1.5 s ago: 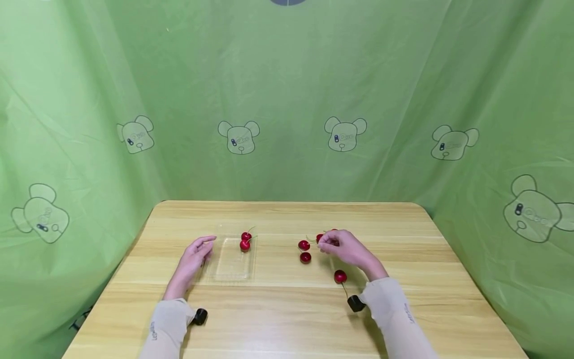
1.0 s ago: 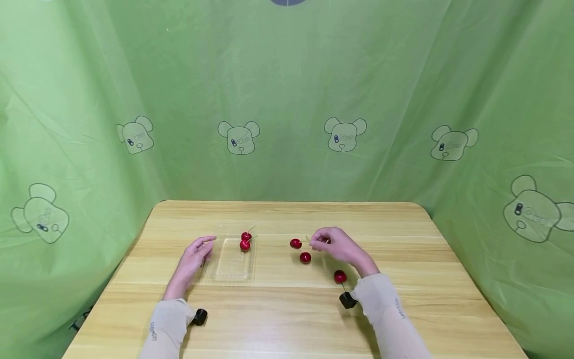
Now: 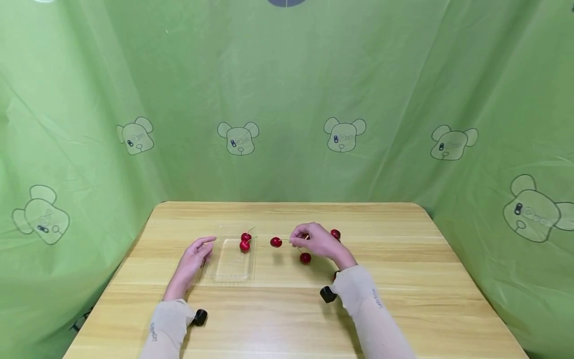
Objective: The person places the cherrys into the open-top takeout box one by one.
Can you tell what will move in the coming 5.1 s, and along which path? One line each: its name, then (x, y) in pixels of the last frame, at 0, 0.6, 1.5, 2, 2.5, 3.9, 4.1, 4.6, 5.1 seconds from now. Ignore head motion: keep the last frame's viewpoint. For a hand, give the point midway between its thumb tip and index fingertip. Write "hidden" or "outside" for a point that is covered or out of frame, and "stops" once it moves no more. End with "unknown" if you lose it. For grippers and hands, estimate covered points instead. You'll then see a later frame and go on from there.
red cherry with stem: (275, 242) (261, 246) (243, 250) (242, 252) (243, 253) (243, 255) stops
right hand: (305, 241) (289, 244) (271, 246) (268, 247) stops

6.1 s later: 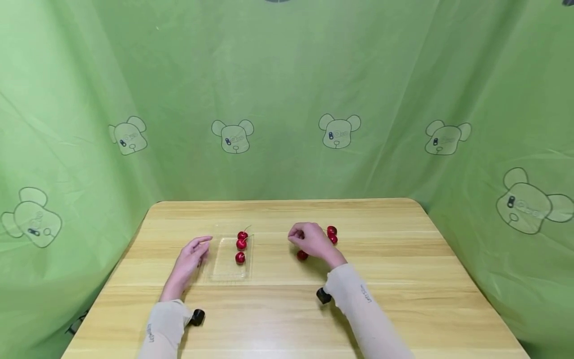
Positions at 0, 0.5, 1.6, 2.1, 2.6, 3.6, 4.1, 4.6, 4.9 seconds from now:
red cherry with stem: (302, 255) (302, 255) (294, 255) (293, 253) (293, 251) (276, 245) (262, 246) (248, 249) (239, 253)
right hand: (302, 238) (320, 240) (317, 252) (317, 249) (313, 245) (297, 240) (285, 241) (270, 243) (261, 247)

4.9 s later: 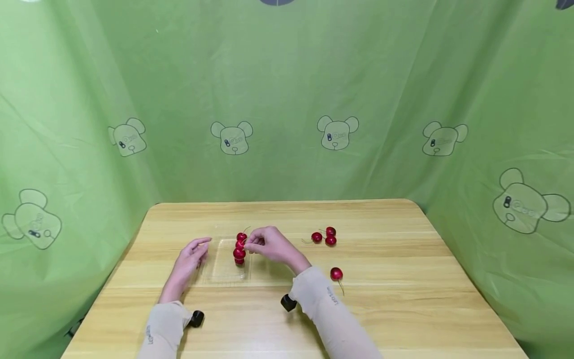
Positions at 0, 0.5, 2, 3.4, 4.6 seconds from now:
red cherry with stem: (239, 253) (234, 260) (238, 267) stops
right hand: (261, 247) (255, 254) (257, 261) (257, 261) (291, 243)

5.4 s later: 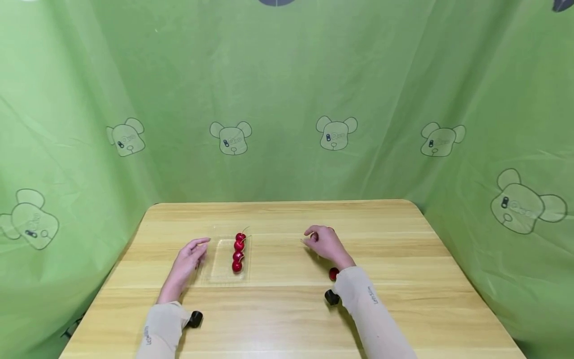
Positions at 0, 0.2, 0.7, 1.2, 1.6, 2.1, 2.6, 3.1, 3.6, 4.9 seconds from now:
red cherry with stem: (315, 236) (315, 236) (315, 236) (315, 236) (315, 236) (312, 236) (313, 235) (297, 248) (288, 239) (266, 238)
right hand: (318, 236) (317, 238) (315, 240) (314, 237) (316, 241) (316, 240) (317, 240) (315, 235) (311, 233) (290, 234)

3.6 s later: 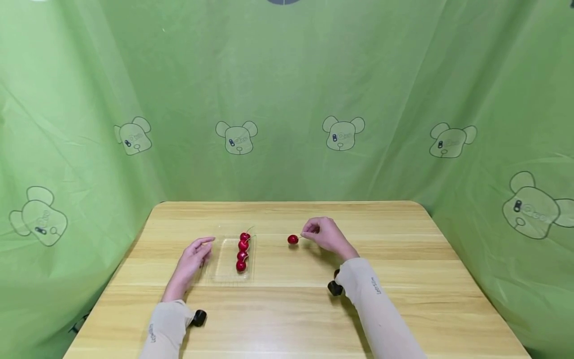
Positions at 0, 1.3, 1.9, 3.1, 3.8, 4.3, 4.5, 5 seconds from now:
red cherry with stem: (292, 239) (271, 239) (256, 244) (250, 241) (246, 237) (239, 236) stops
right hand: (316, 234) (295, 235) (280, 232) (271, 235) (266, 230) (260, 228) stops

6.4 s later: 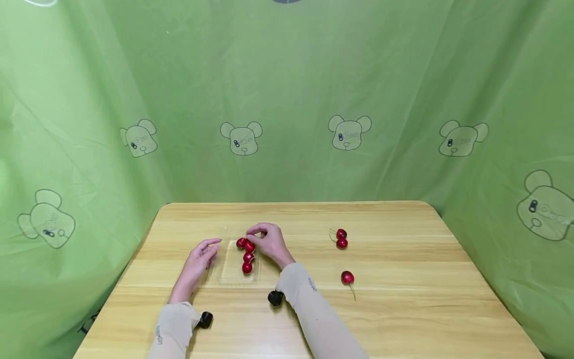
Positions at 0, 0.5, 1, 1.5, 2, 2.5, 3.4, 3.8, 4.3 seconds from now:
red cherry with stem: (342, 243) (342, 243) (342, 243) (342, 243) (342, 243) (342, 243) (340, 239) (340, 240) (334, 254)
right hand: (261, 234) (277, 228) (304, 228) (341, 233) stops

